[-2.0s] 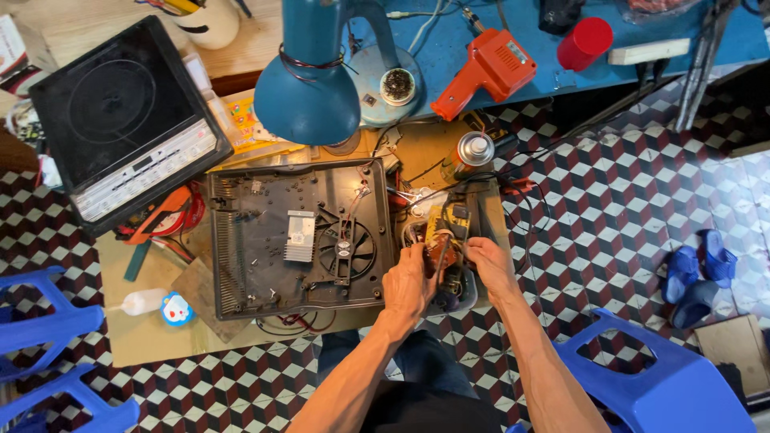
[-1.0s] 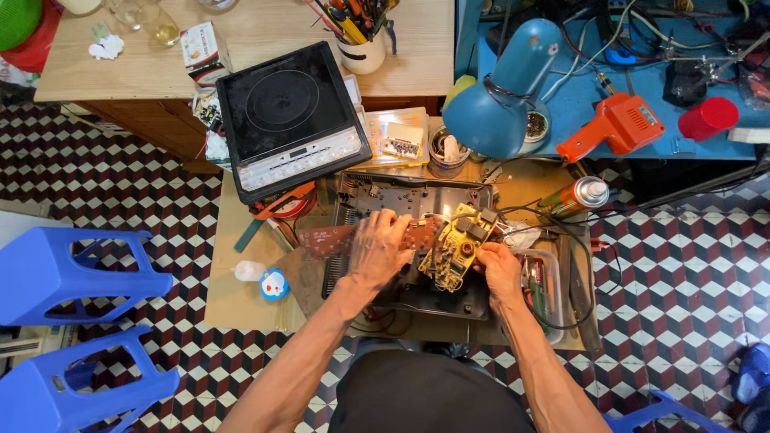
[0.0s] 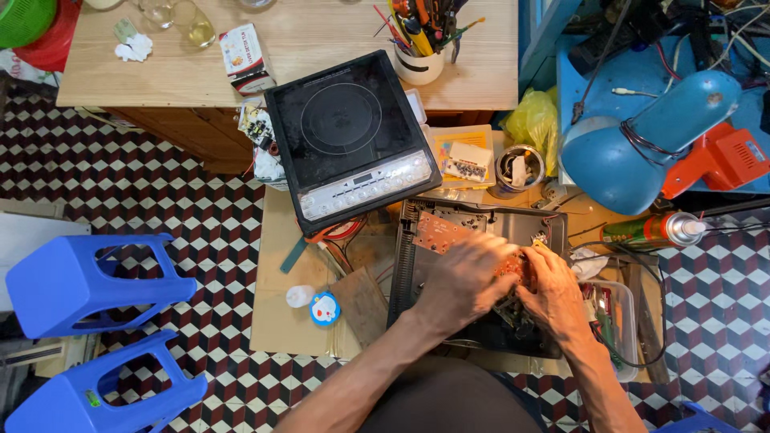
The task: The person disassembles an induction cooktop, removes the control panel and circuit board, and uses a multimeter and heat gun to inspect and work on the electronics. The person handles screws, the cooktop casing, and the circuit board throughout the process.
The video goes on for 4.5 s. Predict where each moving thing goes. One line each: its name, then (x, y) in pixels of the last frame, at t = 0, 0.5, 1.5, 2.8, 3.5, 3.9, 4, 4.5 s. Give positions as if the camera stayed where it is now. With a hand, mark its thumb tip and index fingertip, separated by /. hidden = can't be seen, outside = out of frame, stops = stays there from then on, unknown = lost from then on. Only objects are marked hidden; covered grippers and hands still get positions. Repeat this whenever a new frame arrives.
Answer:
long red and green display circuit board: (469, 247) (485, 244) (513, 221) (512, 220) (516, 212) (515, 204) (514, 203) (516, 210)
left hand: (499, 273)/(496, 246) (429, 222)/(435, 218) (478, 178)/(476, 177) (474, 164)/(478, 174) (483, 163)/(486, 168) (501, 180)/(482, 159) (501, 185)/(481, 157) (493, 188)/(493, 164)
right hand: (520, 288)/(528, 246) (526, 284)/(540, 244) (521, 268)/(557, 243) (517, 265)/(552, 244) (531, 243)/(542, 238) (536, 239)/(545, 234) (535, 241)/(545, 235) (525, 250)/(544, 240)

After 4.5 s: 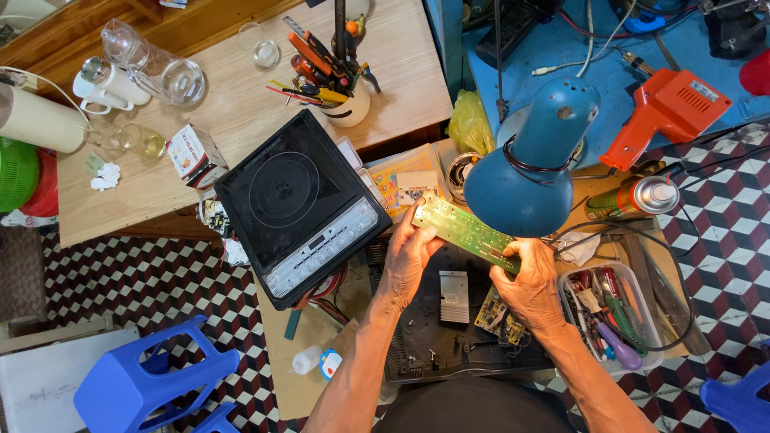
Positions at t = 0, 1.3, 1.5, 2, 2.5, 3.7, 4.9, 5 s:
long red and green display circuit board: (469, 233) (482, 239) (479, 238) (479, 244) (478, 244) (457, 263) (511, 253) (511, 252)
left hand: (430, 227)/(429, 195) (440, 222)/(444, 213) (437, 222)/(439, 215) (435, 225)/(438, 217) (432, 227)/(436, 218) (380, 263)/(386, 255) (439, 263)/(441, 240) (441, 263)/(436, 237)
right hand: (498, 266)/(510, 251) (502, 269)/(521, 257) (502, 272)/(518, 259) (504, 277)/(518, 261) (502, 275)/(518, 261) (543, 281)/(551, 259) (593, 265)/(600, 249) (595, 264)/(601, 249)

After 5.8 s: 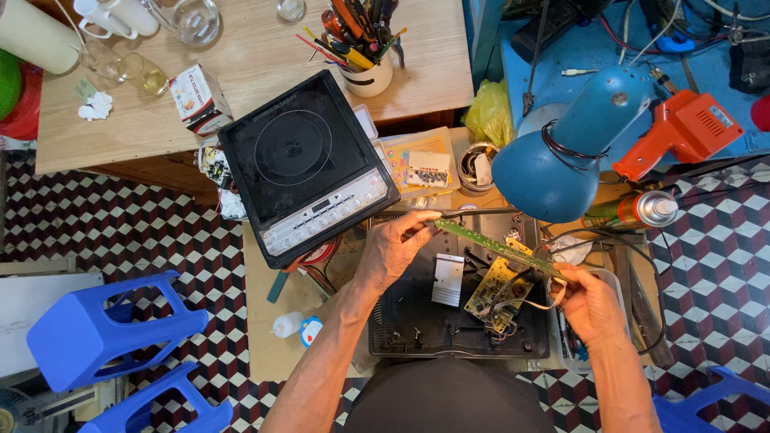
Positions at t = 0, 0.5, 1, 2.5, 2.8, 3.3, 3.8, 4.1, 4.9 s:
long red and green display circuit board: (498, 249) (468, 241) stops
left hand: (436, 235)/(438, 214) (400, 237)/(406, 231) (396, 243)/(402, 236) (400, 243)/(404, 239) (401, 243)/(404, 240) (402, 241)/(406, 237) (405, 244)/(404, 233) stops
right hand: (571, 266)/(560, 264) (537, 243)/(532, 252) (529, 234)/(530, 244) (524, 247)/(531, 238) stops

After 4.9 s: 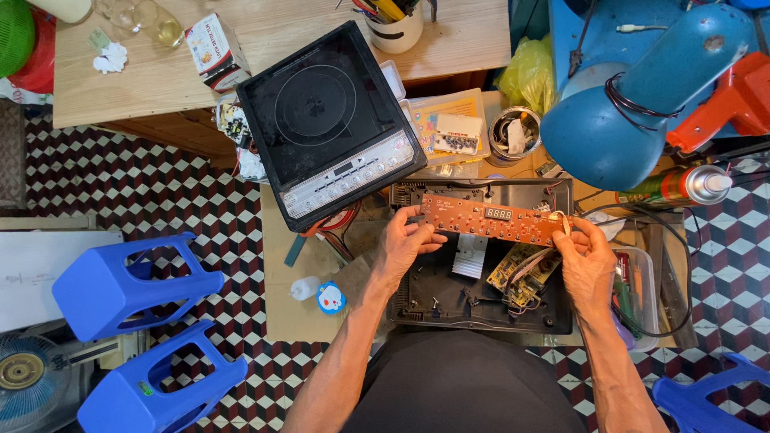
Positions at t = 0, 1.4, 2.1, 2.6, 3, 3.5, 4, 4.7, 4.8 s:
long red and green display circuit board: (491, 220) (491, 221) (491, 219) (491, 221) (490, 221) (490, 222) (499, 231) (471, 246) (461, 238)
left hand: (429, 224)/(425, 208) (425, 227)/(431, 211) (412, 213)/(429, 214) (425, 221)/(433, 212) (430, 224)/(434, 213) (437, 226)/(435, 215) (444, 232)/(446, 220) (452, 227)/(460, 206) (450, 216)/(458, 198)
right hand: (558, 235)/(568, 221) (557, 237)/(569, 220) (557, 236)/(567, 221) (557, 237)/(566, 221) (557, 237)/(566, 221) (557, 236)/(568, 221) (590, 229)/(566, 227) (473, 275)/(478, 232) (461, 270)/(479, 231)

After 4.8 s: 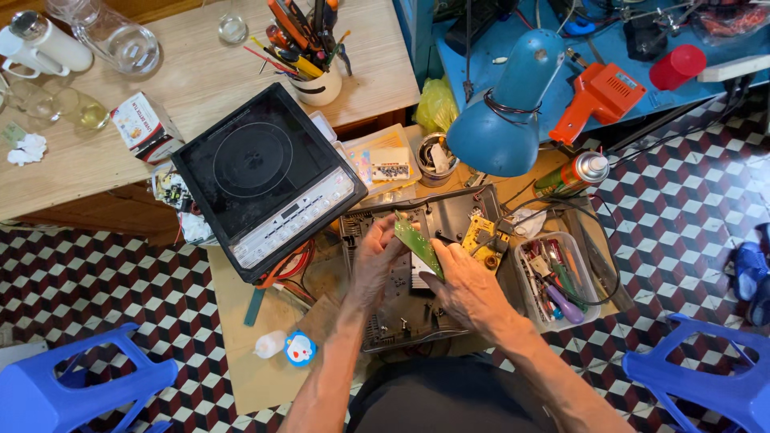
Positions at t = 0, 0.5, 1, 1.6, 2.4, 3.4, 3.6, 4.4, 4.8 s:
long red and green display circuit board: (420, 249) (398, 237) (395, 209) (401, 237) (420, 264) (435, 255) (421, 265) stops
long-handled metal snips: hidden (765, 80) (765, 80) (765, 80) (765, 80) (765, 80) (765, 80) (766, 99) (758, 66)
left hand: (404, 234)/(407, 217) (378, 216)/(409, 220) (402, 197)/(404, 194) (423, 224)/(416, 217) (440, 233)/(428, 238) (459, 221)/(429, 220) (569, 232)/(562, 239) (767, 92)/(747, 98) (665, 167)/(650, 166)
right hand: (425, 281)/(432, 242) (392, 286)/(416, 233) (551, 233)/(561, 222) (677, 152)/(664, 147) (620, 254)/(606, 253) (675, 267)/(660, 267) (696, 237)/(679, 238) outside outside

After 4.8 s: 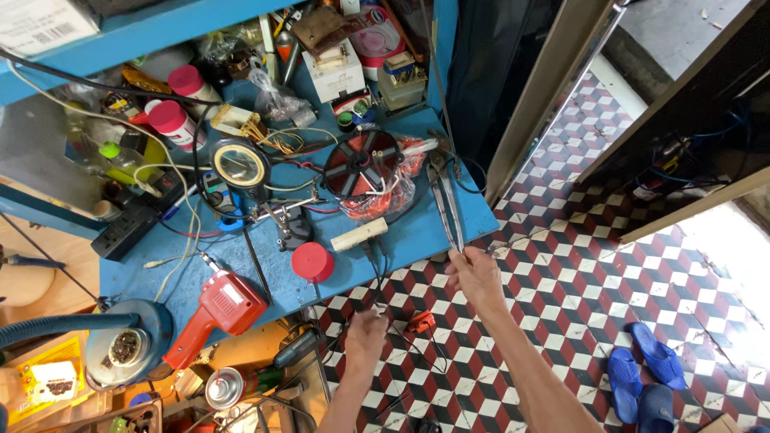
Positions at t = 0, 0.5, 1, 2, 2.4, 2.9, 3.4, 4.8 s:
orange soldering gun with black cord: (420, 324) (420, 324) (420, 324) (426, 372) (430, 399) (453, 398) (402, 365) (310, 377)
left hand: (384, 314)/(379, 312) (398, 320)/(389, 316) (369, 306)/(403, 303) (465, 373)/(470, 365) (363, 414)/outside (398, 414)/(431, 427) outside outside
right hand: (451, 249)/(450, 262) (441, 361)/(445, 346) (432, 400)/(439, 412) (434, 389)/(430, 371) outside outside outside outside

